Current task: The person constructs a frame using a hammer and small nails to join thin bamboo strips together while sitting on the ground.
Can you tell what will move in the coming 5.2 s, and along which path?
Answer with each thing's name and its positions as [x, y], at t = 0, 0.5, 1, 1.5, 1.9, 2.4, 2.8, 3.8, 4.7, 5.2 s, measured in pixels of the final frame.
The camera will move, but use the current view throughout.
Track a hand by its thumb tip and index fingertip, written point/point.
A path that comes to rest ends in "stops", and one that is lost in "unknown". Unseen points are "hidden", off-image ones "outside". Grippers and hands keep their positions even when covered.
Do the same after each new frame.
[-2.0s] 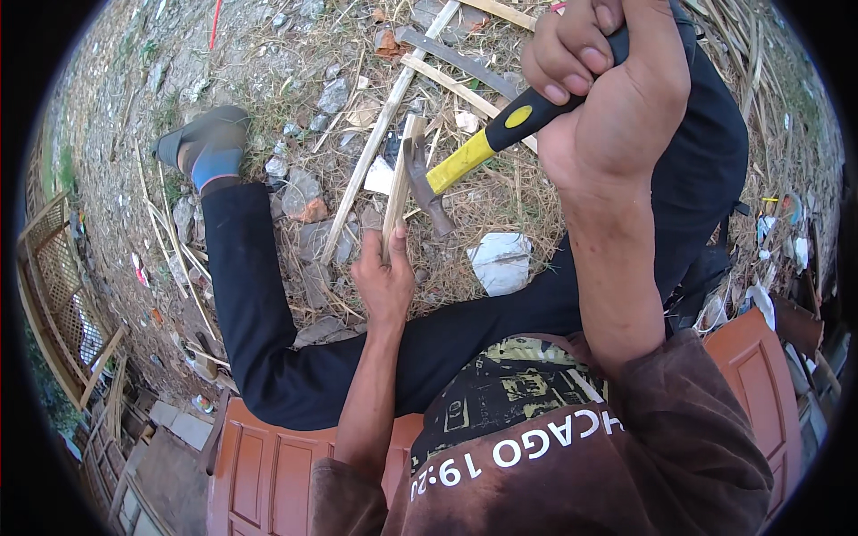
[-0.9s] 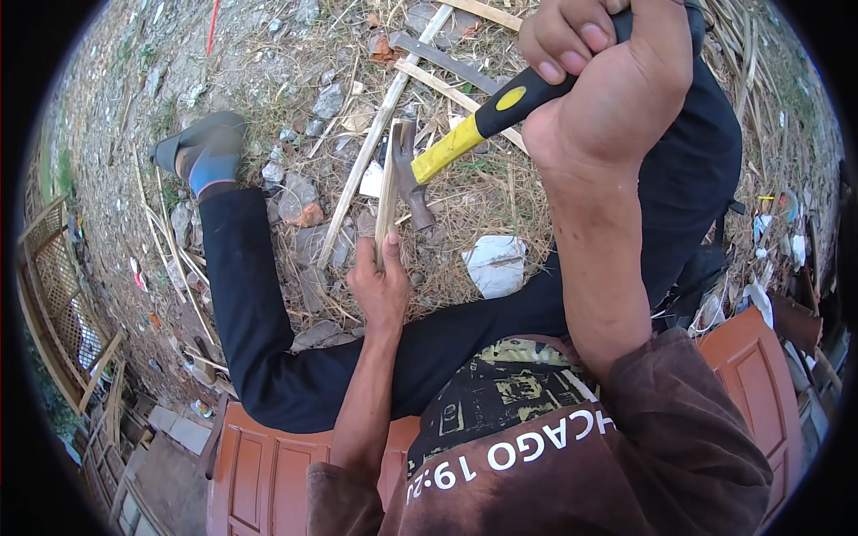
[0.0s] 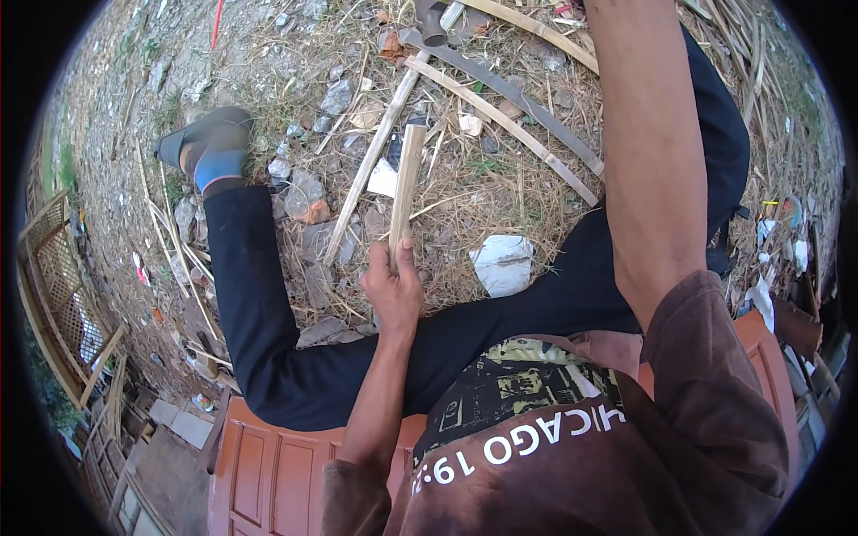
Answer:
claw hammer with yellow and black handle: [434, 16] [522, 100] [540, 147] [540, 165] [389, 92] [376, 95] [369, 112] [362, 48] [353, 68] [390, 99]
thin bamboo strip with one weathered side: [398, 244] [353, 212] [327, 207] [322, 193] [324, 194] [327, 193] [328, 196] [331, 186] [334, 198] [335, 200]
left hand: [415, 244]/[408, 264] [366, 206]/[358, 222] [331, 188]/[331, 207] [320, 169]/[330, 191] [322, 169]/[332, 192] [323, 168]/[336, 191] [325, 168]/[337, 192] [329, 164]/[339, 186] [341, 173]/[338, 194] [343, 171]/[337, 193]

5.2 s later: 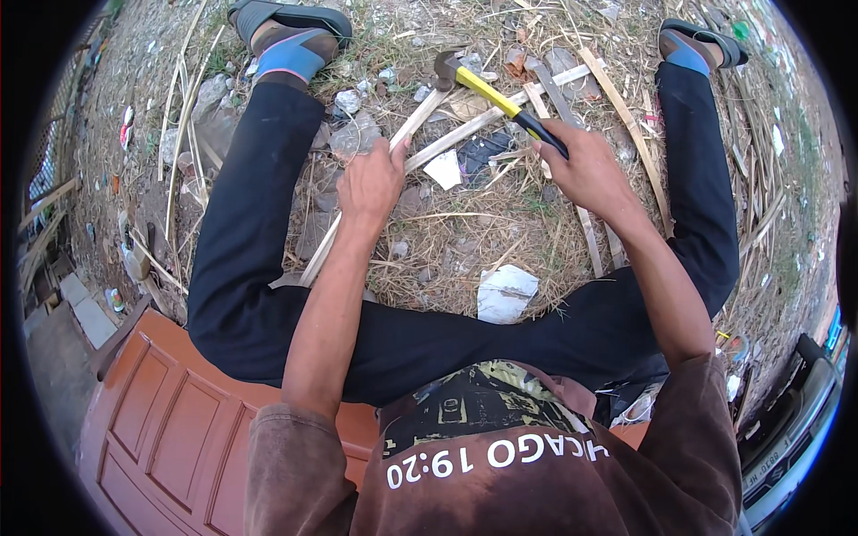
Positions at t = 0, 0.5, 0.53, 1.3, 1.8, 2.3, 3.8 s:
claw hammer with yellow and black handle: [504, 105] [523, 74] [524, 64] [528, 80] [543, 95] [546, 94] [540, 104]
thin bamboo strip with one weathered side: [378, 161] [378, 160] [379, 159] [379, 158] [371, 148] [368, 148] [400, 132]
left hand: [405, 139]/[381, 155] [404, 141]/[382, 157] [405, 140]/[383, 156] [402, 142]/[379, 156] [387, 129]/[372, 158] [373, 129]/[360, 180] [412, 107]/[409, 146]
right hand: [542, 134]/[542, 125] [551, 130]/[552, 123] [549, 129]/[551, 122] [548, 139]/[549, 134] [552, 146]/[544, 147] [547, 145]/[536, 148] [544, 155]/[552, 146]

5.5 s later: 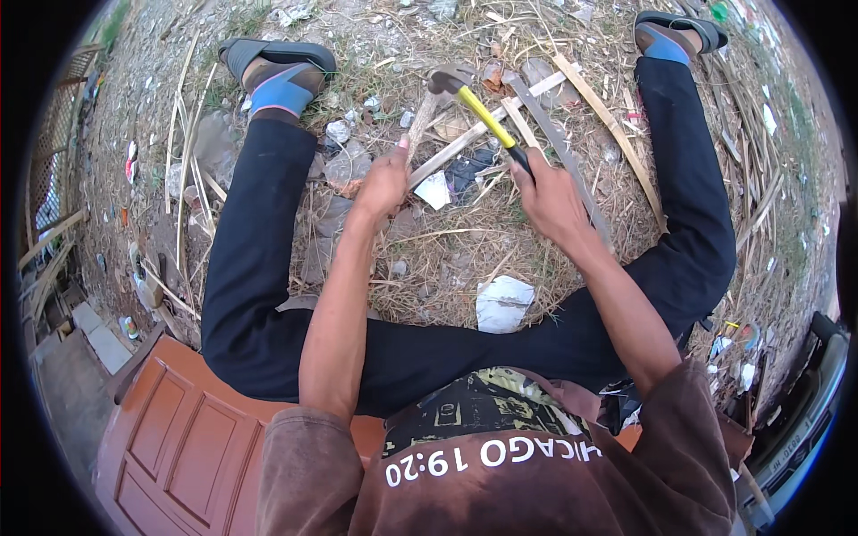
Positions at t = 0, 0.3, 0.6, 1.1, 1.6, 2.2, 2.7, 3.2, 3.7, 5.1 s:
claw hammer with yellow and black handle: [497, 130] [557, 86] [578, 92] [552, 121] [556, 139] [619, 155] [660, 125] [683, 174] [675, 181] hidden
thin bamboo strip with one weathered side: [395, 167] [385, 154] [383, 161] [383, 177] [386, 168] [474, 118] [615, 113] [598, 160] [632, 166] [628, 173]
left hand: [405, 142]/[406, 187] [390, 135]/[389, 165] [399, 150]/[381, 167] [405, 165]/[382, 175] [400, 163]/[378, 171] [406, 58]/[414, 80] [428, 28]/[442, 35] [558, 113]/[557, 116] [555, 102]/[529, 85] [528, 67]/[522, 56]
right hand: [527, 148]/[532, 152] [553, 127]/[555, 145] [575, 133]/[569, 156] [569, 171]/[576, 167] [547, 179]/[557, 178] [599, 190]/[599, 204] [639, 176]/[641, 188] [661, 213]/[661, 216] [654, 218]/[655, 222] unknown

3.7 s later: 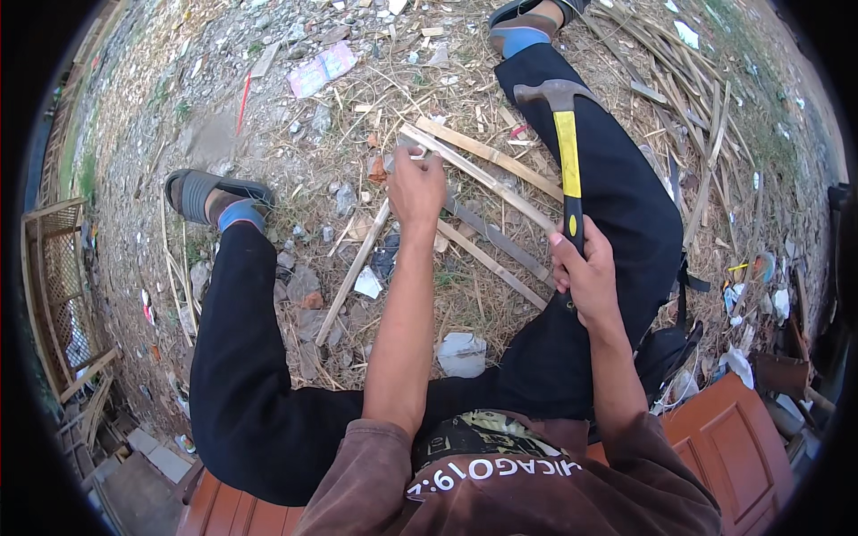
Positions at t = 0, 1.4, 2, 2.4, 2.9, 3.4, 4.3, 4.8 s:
claw hammer with yellow and black handle: [571, 177] hidden [569, 178] [568, 179] [557, 177] [699, 260] [690, 252] [690, 252]
left hand: [438, 160]/[412, 155] [405, 139]/[400, 129] [409, 138]/[401, 126] [403, 141]/[394, 132] [386, 139]/[384, 132] [353, 116]/[349, 113] [280, 98]/[279, 91] [305, 105]/[304, 95]

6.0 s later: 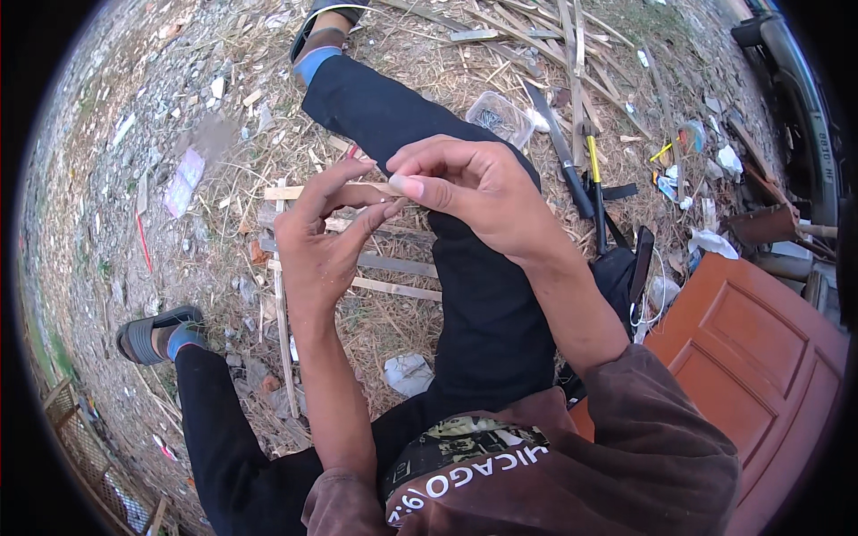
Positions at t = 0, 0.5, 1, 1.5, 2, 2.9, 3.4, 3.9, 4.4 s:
claw hammer with yellow and black handle: [595, 172] [597, 173] [597, 165] [613, 156] [586, 180] [618, 172] [333, 203] [362, 195] [357, 212]
small nail: [387, 178] [254, 210] [275, 213] hidden hidden [279, 210] stops
left hand: [375, 204]/[355, 164] [252, 215]/[247, 211] [276, 216]/[269, 213] [269, 217]/[265, 214] [263, 216]/[258, 214] [277, 214]/[266, 210] [279, 215]/[264, 211] [274, 210]/[270, 207] [278, 213]/[272, 209]
right hand: [417, 181]/[408, 167] [577, 210]/[604, 188] [587, 197]/[597, 194] [600, 185]/[601, 182] [578, 214]/[581, 210] [600, 205]/[600, 201] [355, 246]/[360, 229] [373, 240]/[377, 237] [374, 254]/[379, 249]

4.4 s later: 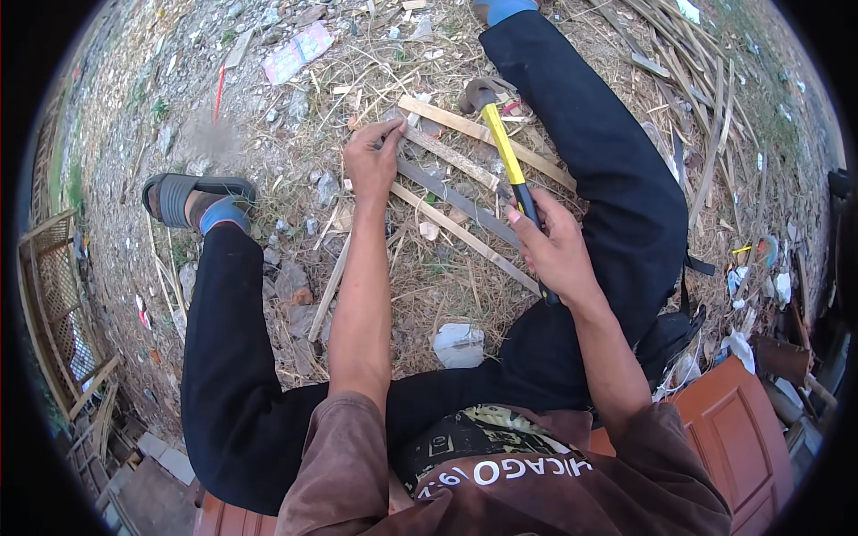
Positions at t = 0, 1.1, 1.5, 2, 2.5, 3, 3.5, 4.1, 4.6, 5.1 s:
claw hammer with yellow and black handle: [511, 167] [495, 172] [450, 161] [453, 162] [456, 154] [454, 170] [453, 168] [465, 162] [494, 156] [462, 146]
left hand: [401, 127]/[395, 120] [404, 129]/[389, 107] [406, 129]/[378, 102] [409, 127]/[379, 102] [409, 127]/[379, 103] [409, 126]/[380, 106] [408, 125]/[382, 105] [415, 128]/[391, 109] [422, 148]/[393, 110] [402, 148]/[381, 121]
right hand: [511, 216]/[513, 214] [499, 217]/[505, 211] [468, 192]/[475, 184] [468, 190]/[475, 182] [467, 189]/[472, 182] [468, 198]/[475, 188] [467, 195]/[474, 185] [477, 195]/[482, 188] [497, 193]/[505, 184] [484, 183]/[493, 164]

